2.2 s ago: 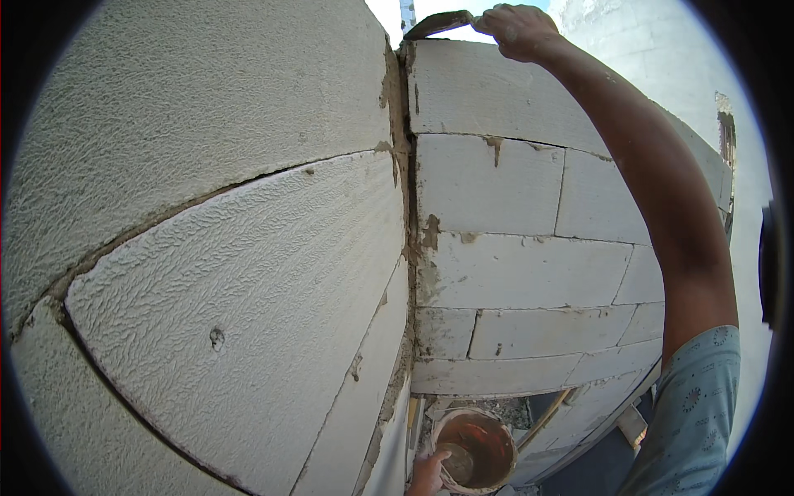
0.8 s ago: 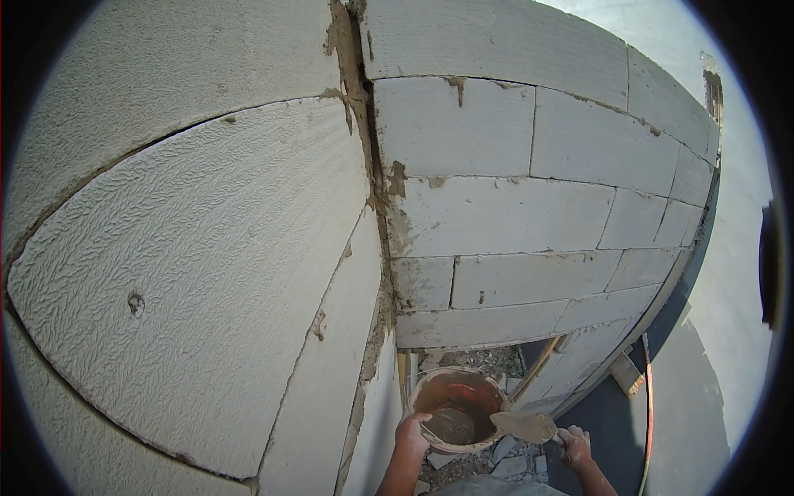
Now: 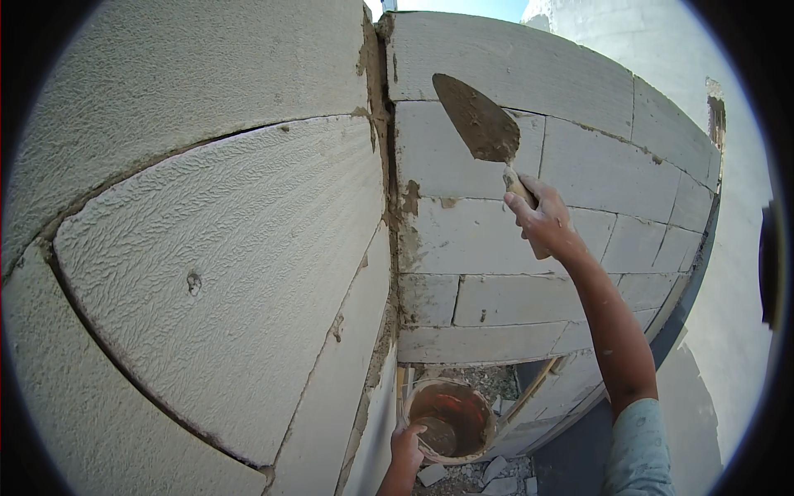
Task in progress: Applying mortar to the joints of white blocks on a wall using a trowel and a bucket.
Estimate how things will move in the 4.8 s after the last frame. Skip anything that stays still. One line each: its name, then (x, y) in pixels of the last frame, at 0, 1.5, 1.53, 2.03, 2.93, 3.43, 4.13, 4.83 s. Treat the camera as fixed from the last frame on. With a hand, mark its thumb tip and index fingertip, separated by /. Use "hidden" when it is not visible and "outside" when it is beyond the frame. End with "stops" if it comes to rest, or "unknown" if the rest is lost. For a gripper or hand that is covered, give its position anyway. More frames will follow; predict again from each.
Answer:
orange mortar-stained bucket: (449, 420) (439, 419) (442, 418) (440, 417) (458, 382) (494, 401) (475, 403) (481, 404)
pointed trowel with wooden handle: (489, 134) (425, 62) (421, 59) (492, 309) (569, 403) (511, 385) (495, 398) (500, 395)
left hand: (422, 429)/(420, 415) (416, 428)/(413, 416) (416, 427)/(413, 416) (413, 426)/(411, 413) (431, 403)/(419, 379) (466, 412)/(458, 385) (447, 417)/(444, 390) (456, 415)/(453, 389)
right hand: (506, 200)/(511, 186) (420, 102)/(423, 113) (416, 95)/(421, 106) (516, 354)/(515, 356) (570, 453)/(572, 446) (514, 439)/(513, 414) (524, 442)/(518, 413) (514, 444)/(515, 415)

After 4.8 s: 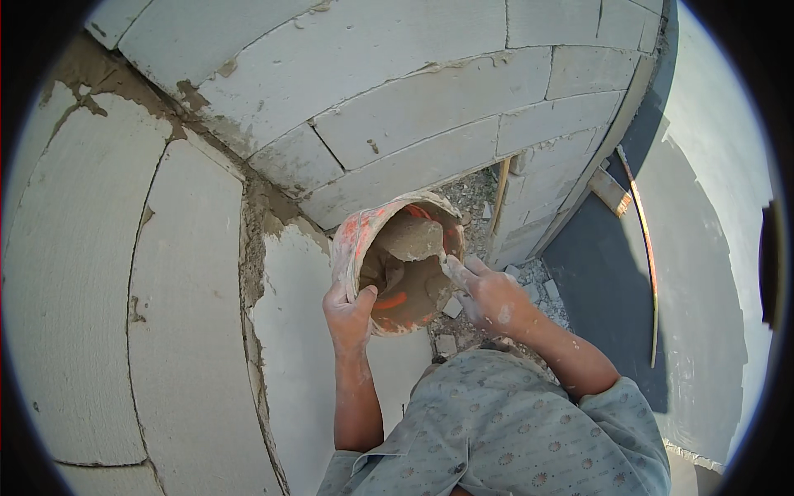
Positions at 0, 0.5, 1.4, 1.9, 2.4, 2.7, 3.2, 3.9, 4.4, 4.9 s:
orange mortar-stained bucket: (398, 263) (397, 253) (370, 249) (385, 248) (418, 257) (407, 246) (433, 258) (387, 245) (401, 255) (386, 254)
pointed trowel with wooden handle: (423, 241) (436, 236) (461, 225) (442, 217) (431, 291) (479, 257) (438, 298) (526, 282) (514, 269) (501, 276)
left hand: (369, 290)/(356, 257) (379, 284)/(367, 258) (345, 281)/(332, 259) (363, 284)/(348, 255) (377, 305)/(375, 263) (371, 295)/(375, 262) (389, 280)/(377, 245) (348, 272)/(334, 243) (362, 274)/(354, 242) (353, 270)/(344, 241)
right hand: (465, 300)/(453, 262) (453, 300)/(454, 266) (496, 291)/(492, 260) (463, 269)/(462, 245) (478, 303)/(474, 323) (514, 298)/(511, 291) (480, 318)/(473, 335) (575, 312)/(568, 286) (550, 320)/(550, 297) (544, 315)/(541, 281)

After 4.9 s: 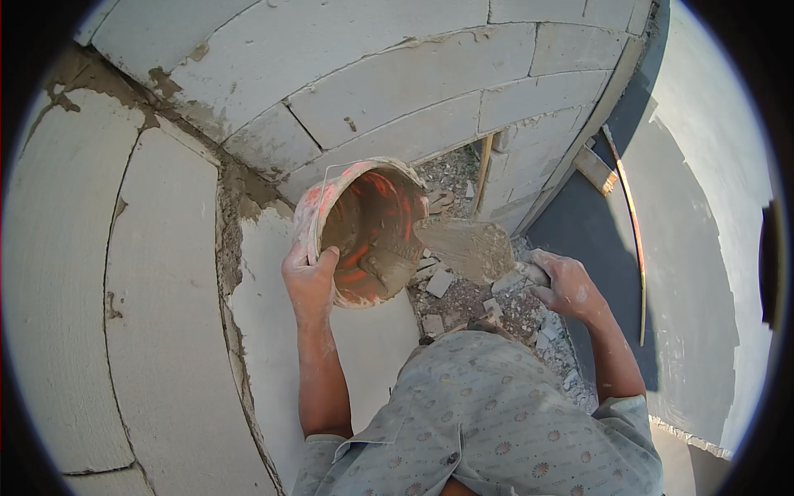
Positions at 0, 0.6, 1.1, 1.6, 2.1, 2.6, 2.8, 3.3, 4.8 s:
orange mortar-stained bucket: (363, 232) (397, 234) (381, 235) (334, 234) (344, 235) (397, 260) (386, 240) (376, 254) (362, 256)
pointed trowel with wooden handle: (484, 253) (428, 287) (433, 247) (502, 262) (461, 259) (422, 296) (420, 282) (419, 227) hidden
left hand: (330, 250)/(320, 220) (376, 256)/(374, 220) (343, 249)/(331, 221) (300, 257)/(286, 230) (314, 249)/(309, 221) (369, 257)/(359, 226) (356, 249)/(345, 223) (338, 270)/(336, 261) (331, 270)/(326, 253)
right hand: (530, 292)/(526, 258) (467, 324)/(454, 296) (508, 270)/(483, 239) (548, 303)/(541, 275) (522, 294)/(514, 262) (465, 321)/(457, 298) (460, 316)/(451, 302) (462, 284)/(451, 260) unknown

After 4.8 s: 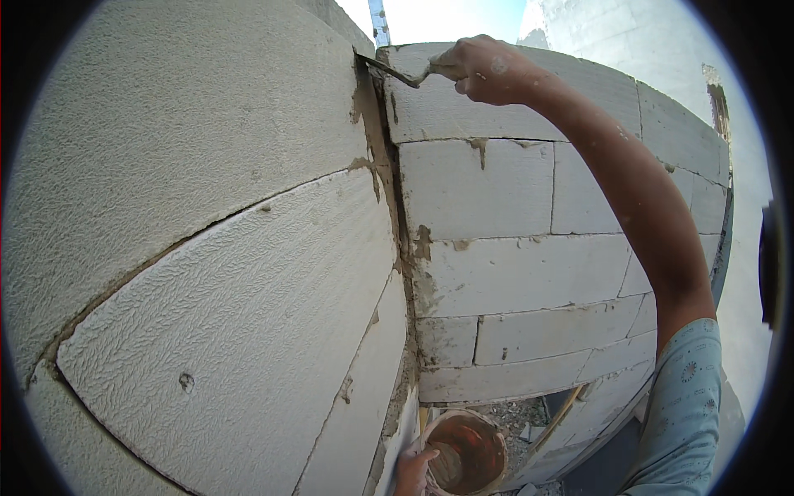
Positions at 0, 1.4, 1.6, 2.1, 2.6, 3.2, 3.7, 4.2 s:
orange mortar-stained bucket: (463, 453) (507, 407) (522, 410) (515, 415) (524, 412) (509, 407) (523, 406) (537, 420)
pointed trowel with wooden handle: (403, 78) (532, 402) (506, 432) (525, 437) (532, 410) (536, 418) (559, 406) (526, 448)
left hand: (433, 453)/(432, 439) (481, 411)/(471, 388) (490, 417)/(480, 394) (488, 419)/(477, 398) (495, 422)/(486, 400) (484, 431)/(476, 408) (503, 443)/(520, 421) (499, 447)/(510, 419)
right hand: (471, 78)/(452, 67) (544, 451)/(547, 426) (533, 474)/(529, 447) (556, 473)/(548, 451) (549, 455)/(549, 431) (548, 457)/(546, 439) (563, 435)/(560, 430) (560, 465)/(537, 478)

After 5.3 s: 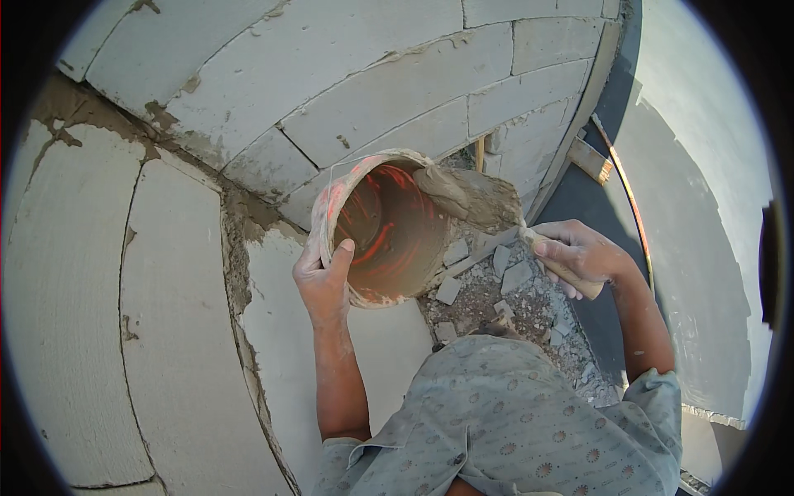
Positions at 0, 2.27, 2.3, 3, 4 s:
orange mortar-stained bucket: (381, 228) (329, 177) (326, 174) (384, 271) (375, 286)
pointed trowel with wooden handle: (491, 206) (450, 244) (443, 246) (459, 200) (81, 51)
left hand: (346, 242)/(328, 211) (319, 234)/(287, 207) (322, 235)/(286, 207) (349, 292)/(339, 275) (350, 304)/(337, 283)
right hand: (535, 245)/(532, 256) (506, 287)/(503, 253) (498, 287)/(494, 253) (510, 230)/(508, 200) (121, 71)/(122, 80)

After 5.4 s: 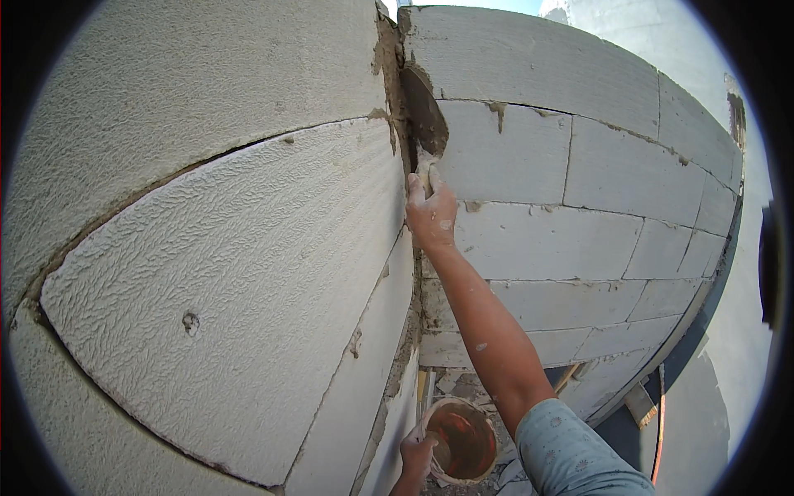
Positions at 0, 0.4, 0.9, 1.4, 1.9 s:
pointed trowel with wooden handle: (428, 128) (449, 119) (469, 121) (482, 134) (546, 394)
left hand: (434, 442)/(432, 425) (438, 443)/(437, 424) (437, 443)/(433, 426) (433, 452)/(429, 432) (423, 454)/(418, 433)
right hand: (416, 177)/(428, 167) (449, 160)/(448, 162) (477, 160)/(480, 175) (498, 169)/(501, 184) (548, 418)/(547, 432)

